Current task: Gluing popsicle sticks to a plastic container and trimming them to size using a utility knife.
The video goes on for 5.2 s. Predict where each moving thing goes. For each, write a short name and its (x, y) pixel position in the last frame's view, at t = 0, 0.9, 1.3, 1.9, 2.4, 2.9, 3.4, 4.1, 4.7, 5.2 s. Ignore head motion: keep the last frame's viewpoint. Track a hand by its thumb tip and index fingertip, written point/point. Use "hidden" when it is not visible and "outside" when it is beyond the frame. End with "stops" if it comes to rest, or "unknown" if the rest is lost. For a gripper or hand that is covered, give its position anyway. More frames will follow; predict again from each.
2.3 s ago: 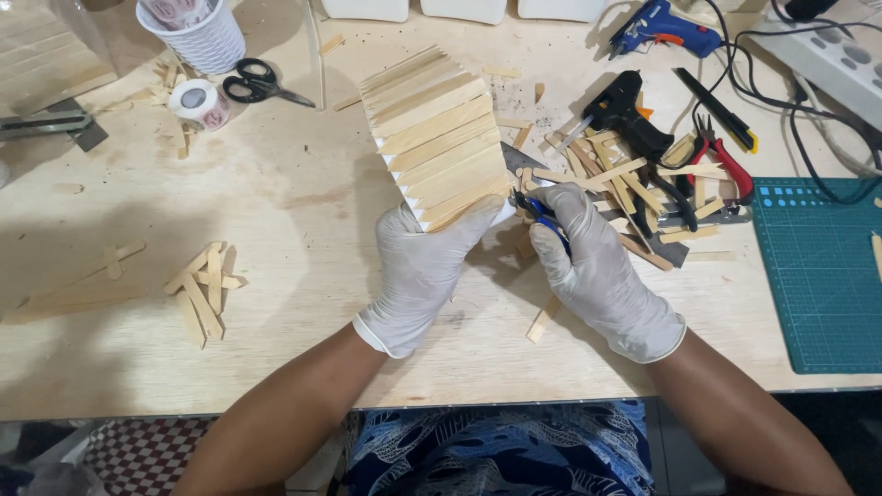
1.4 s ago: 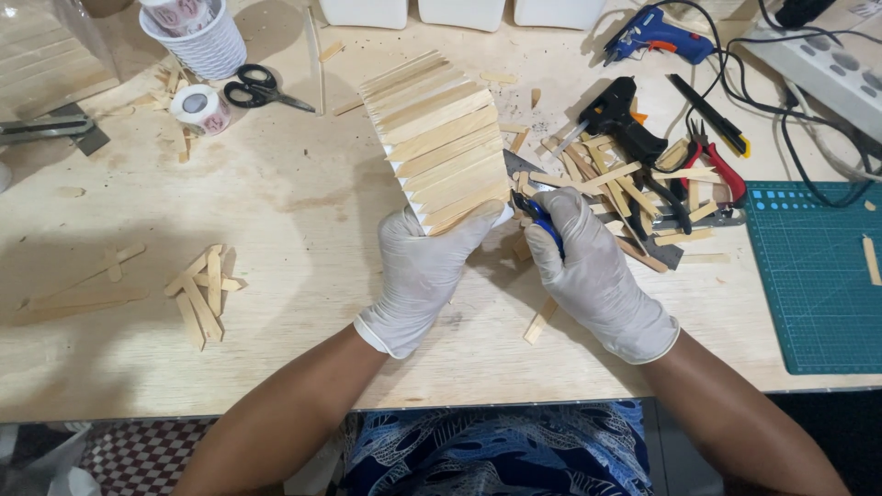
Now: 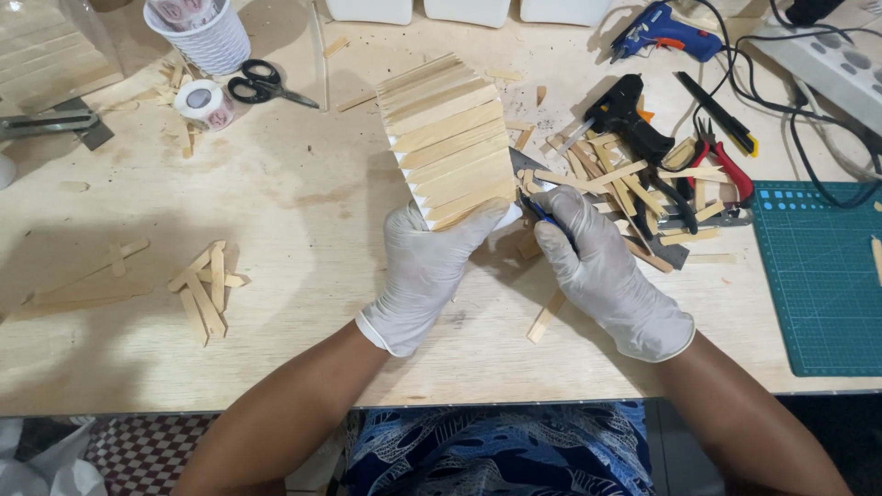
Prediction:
white plastic container clad with popsicle sticks: (446, 142) (446, 142) (445, 142) (447, 147) (449, 141) (454, 150) (442, 137) (492, 158) (472, 126) (412, 136)
blue-handled cutting pliers: (543, 215) (540, 215) (542, 219) (545, 226) (543, 222) (549, 227) (603, 171) (653, 209) stops
left hand: (515, 205)/(479, 166) (512, 208)/(472, 166) (513, 209)/(473, 168) (518, 210)/(481, 170) (518, 212)/(482, 177) (525, 220)/(486, 181) (515, 204)/(471, 154) (513, 211)/(519, 173) (476, 207)/(477, 170) (449, 204)/(450, 158)
right hand: (540, 222)/(531, 204) (537, 221)/(529, 209) (535, 223)/(530, 216) (534, 222)/(538, 220) (529, 225)/(524, 219) (534, 217)/(540, 227) (583, 183)/(620, 160) (507, 232)/(521, 208) (531, 219)/(544, 182) (603, 220)/(599, 204)

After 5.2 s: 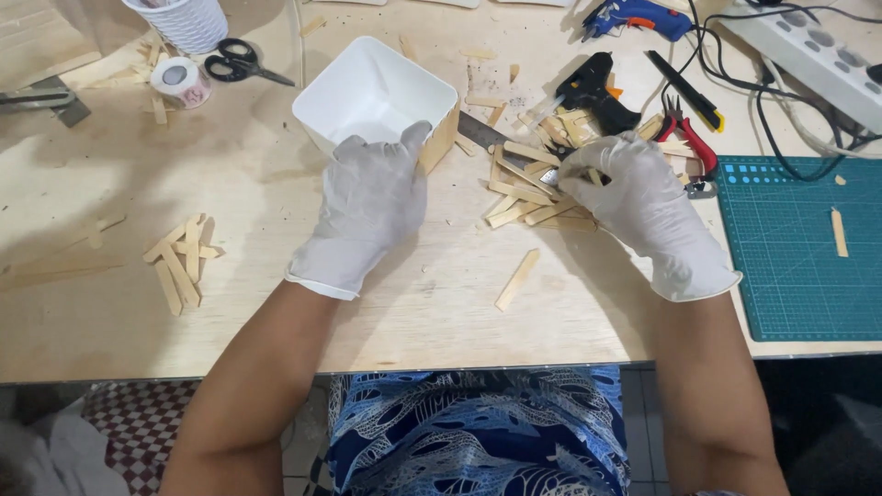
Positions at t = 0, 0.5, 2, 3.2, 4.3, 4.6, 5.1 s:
white plastic container clad with popsicle sticks: (376, 107) (377, 109) (362, 126) stops
black hot glue gun: (594, 90) (594, 90) (586, 80) (591, 146) (578, 142) stops
left hand: (415, 176)/(416, 131) (440, 147)/(409, 122) (500, 179)/(509, 183) (493, 183)/(501, 187) stops
right hand: (565, 192)/(562, 176) (531, 207)/(536, 189) (579, 109)/(611, 90) (587, 181)/(576, 157) (574, 168)/(564, 147) stops

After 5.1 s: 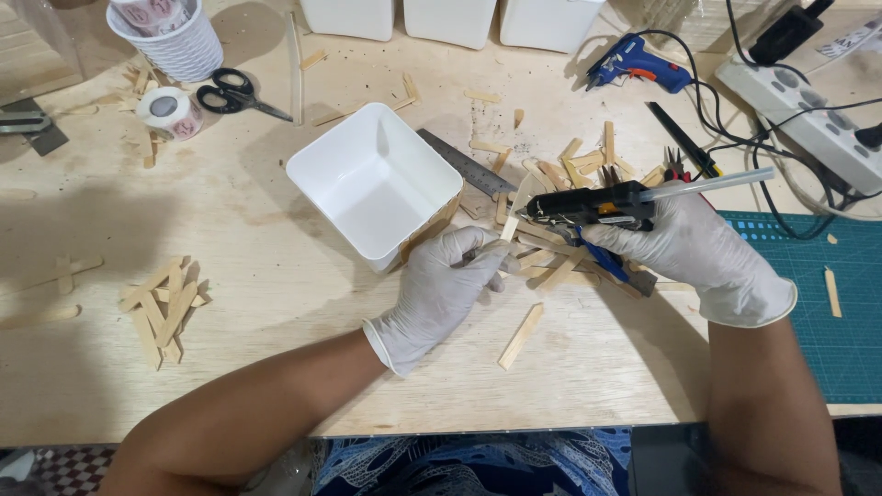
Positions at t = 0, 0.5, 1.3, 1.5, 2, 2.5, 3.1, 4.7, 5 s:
white plastic container clad with popsicle sticks: (375, 185) (375, 185) (375, 185) (375, 185) (375, 185) (375, 185) (375, 185) (380, 173) (398, 159)
black hot glue gun: (594, 204) (595, 205) (582, 215) (575, 223) (570, 238) (574, 237) (615, 115) (594, 142) (594, 142)
pointed popsicle stick: (517, 208) (519, 210) (511, 209) (508, 208) (501, 205) (501, 210) (507, 209) hidden (709, 130)
left hand: (506, 246)/(515, 252) (508, 247)/(517, 249) (506, 249)/(511, 259) (503, 245)/(508, 259) (496, 239)/(509, 247) (494, 242)/(504, 248) (503, 246)/(509, 253) (399, 262)/(412, 213) (392, 237)/(406, 215)
right hand: (590, 232)/(581, 207) (589, 233)/(582, 208) (581, 234)/(591, 224) (583, 241)/(566, 233) (593, 226)/(566, 213) (613, 192)/(574, 198) (612, 155)/(635, 113) outside (701, 152)/(698, 162)

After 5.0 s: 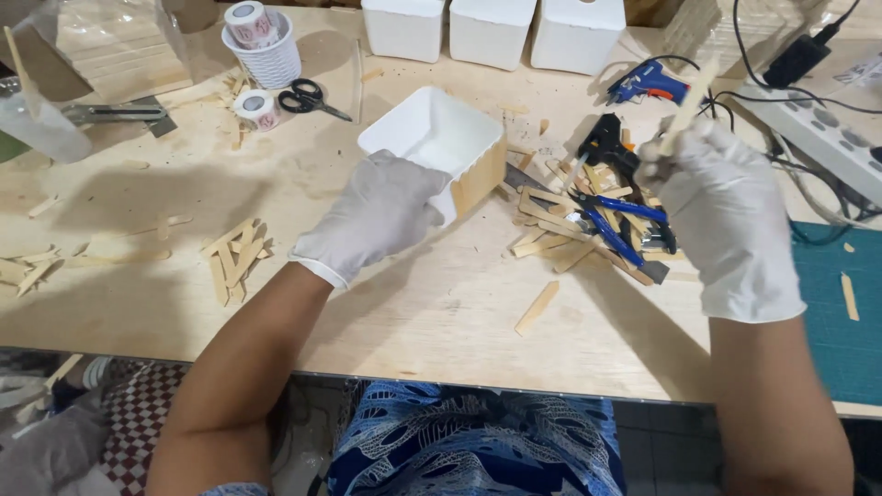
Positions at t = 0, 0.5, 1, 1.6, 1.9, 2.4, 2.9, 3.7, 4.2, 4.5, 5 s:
white plastic container clad with popsicle sticks: (434, 149) (456, 111) (462, 101) (482, 159) (487, 169) (496, 180) (490, 177) (499, 188) (491, 184) (494, 184) (504, 192)
pointed popsicle stick: (686, 110) (704, 105) (612, 150) (540, 219) (523, 229) (510, 229) (508, 240) (502, 249) (502, 242) (498, 234) (503, 241)
left hand: (425, 210)/(437, 196) (479, 181)/(437, 178) (474, 183)/(489, 156) (504, 216)/(493, 199) (506, 221)/(504, 202) (511, 234)/(508, 213) (476, 206)/(512, 204) (455, 224)/(475, 256) (458, 199)/(486, 231) (468, 209)/(489, 238) (466, 244)/(474, 265)
right hand: (681, 129)/(679, 138) (684, 132)/(677, 138) (604, 175)/(614, 163) (544, 221)/(556, 205) (539, 229)/(542, 214) (527, 241)/(532, 223) (528, 245)/(534, 228) (525, 248)/(527, 241) (527, 248)/(530, 238) (520, 254)/(524, 241) (524, 260)/(519, 239)

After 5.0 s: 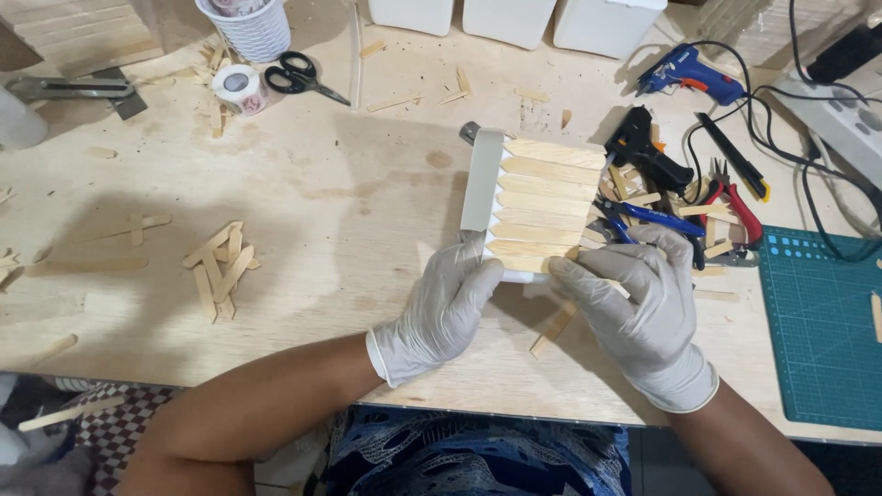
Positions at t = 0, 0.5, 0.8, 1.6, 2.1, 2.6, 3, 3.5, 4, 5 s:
left hand: (490, 264)/(497, 285) (487, 255)/(504, 276) (494, 248)/(515, 270) (493, 260)/(503, 279) (490, 255)/(500, 278) (499, 243)/(530, 255) (506, 242)/(534, 250) (493, 247)/(521, 260) (492, 242)/(527, 243) (542, 266)/(534, 271)
right hand: (557, 286)/(553, 264) (549, 277)/(577, 246) (557, 272)/(584, 246) (557, 275)/(586, 255) (554, 274)/(588, 258) (595, 251)/(581, 244) (562, 276)/(585, 250) (554, 272)/(583, 249) (558, 269)/(583, 250) (576, 265)/(594, 241)

